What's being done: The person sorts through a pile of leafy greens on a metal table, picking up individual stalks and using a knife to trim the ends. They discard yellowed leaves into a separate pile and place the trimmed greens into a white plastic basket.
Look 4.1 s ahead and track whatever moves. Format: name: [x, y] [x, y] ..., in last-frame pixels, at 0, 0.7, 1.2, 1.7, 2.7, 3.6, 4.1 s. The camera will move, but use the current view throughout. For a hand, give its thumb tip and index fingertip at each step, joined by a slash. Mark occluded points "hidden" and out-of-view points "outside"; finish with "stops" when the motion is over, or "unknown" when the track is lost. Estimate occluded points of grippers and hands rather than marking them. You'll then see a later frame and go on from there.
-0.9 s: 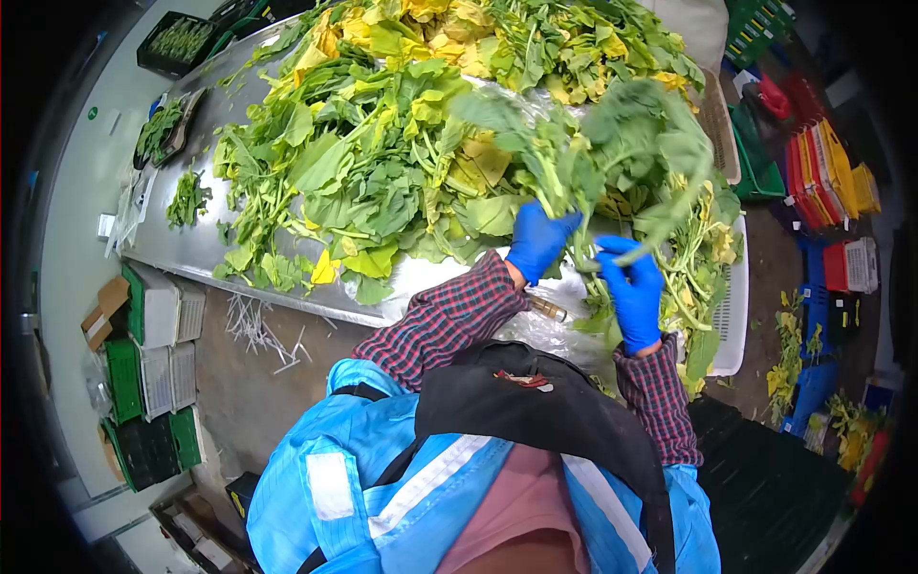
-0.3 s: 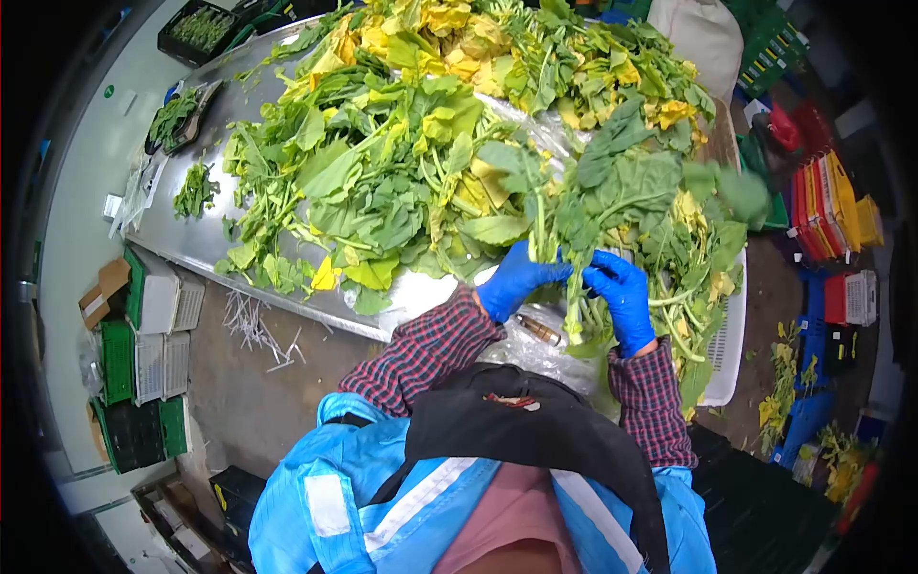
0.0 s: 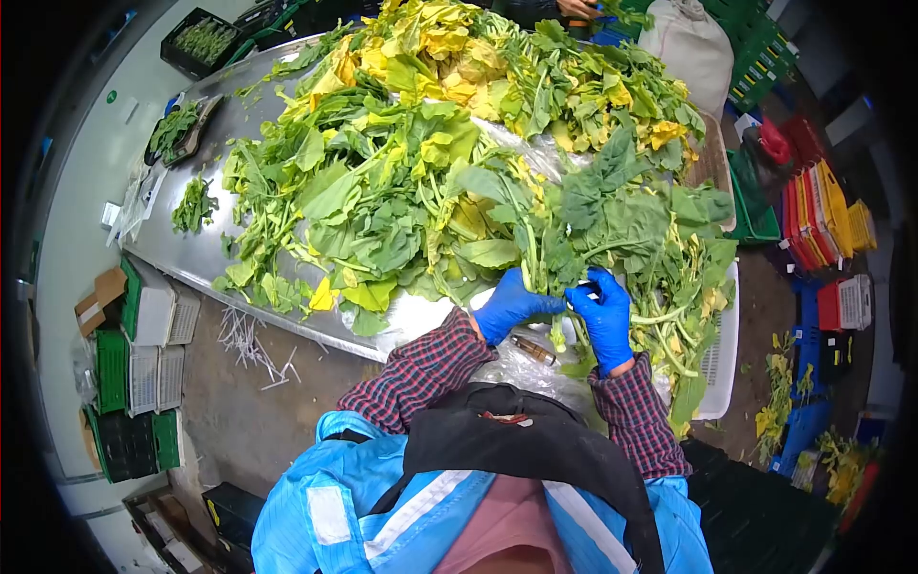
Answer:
bunch of leafy green stalks: [534, 241] [514, 248] [494, 268] [496, 317] [485, 296] [506, 309] [480, 220]
small knife with brown handle: [532, 349] [532, 349] hidden hidden [580, 335] hidden hidden
left hand: [566, 302]/[567, 269] [543, 272]/[546, 257] [506, 346]/[517, 320] [484, 315]/[476, 287] [479, 279]/[486, 276] [510, 283]/[513, 285] [457, 204]/[468, 180]
right hand: [573, 293]/[580, 275] [537, 302]/[550, 264] [528, 321]/[529, 294] [543, 298]/[532, 286] [582, 347]/[583, 332] [520, 300]/[520, 284] [580, 254]/[573, 239]

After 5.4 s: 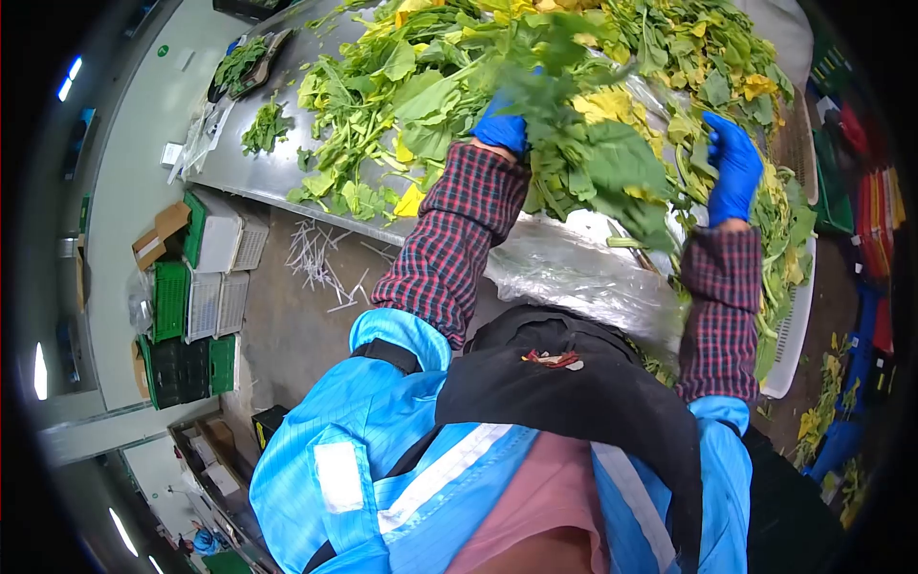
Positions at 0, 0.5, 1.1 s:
bunch of leafy green stalks: [559, 108] [534, 157] [238, 179]
left hand: [535, 84]/[551, 76] [499, 95]/[510, 78] [221, 156]/[209, 158]
right hand: [707, 131]/[700, 116] [681, 166]/[671, 148] [565, 123]/[566, 115]

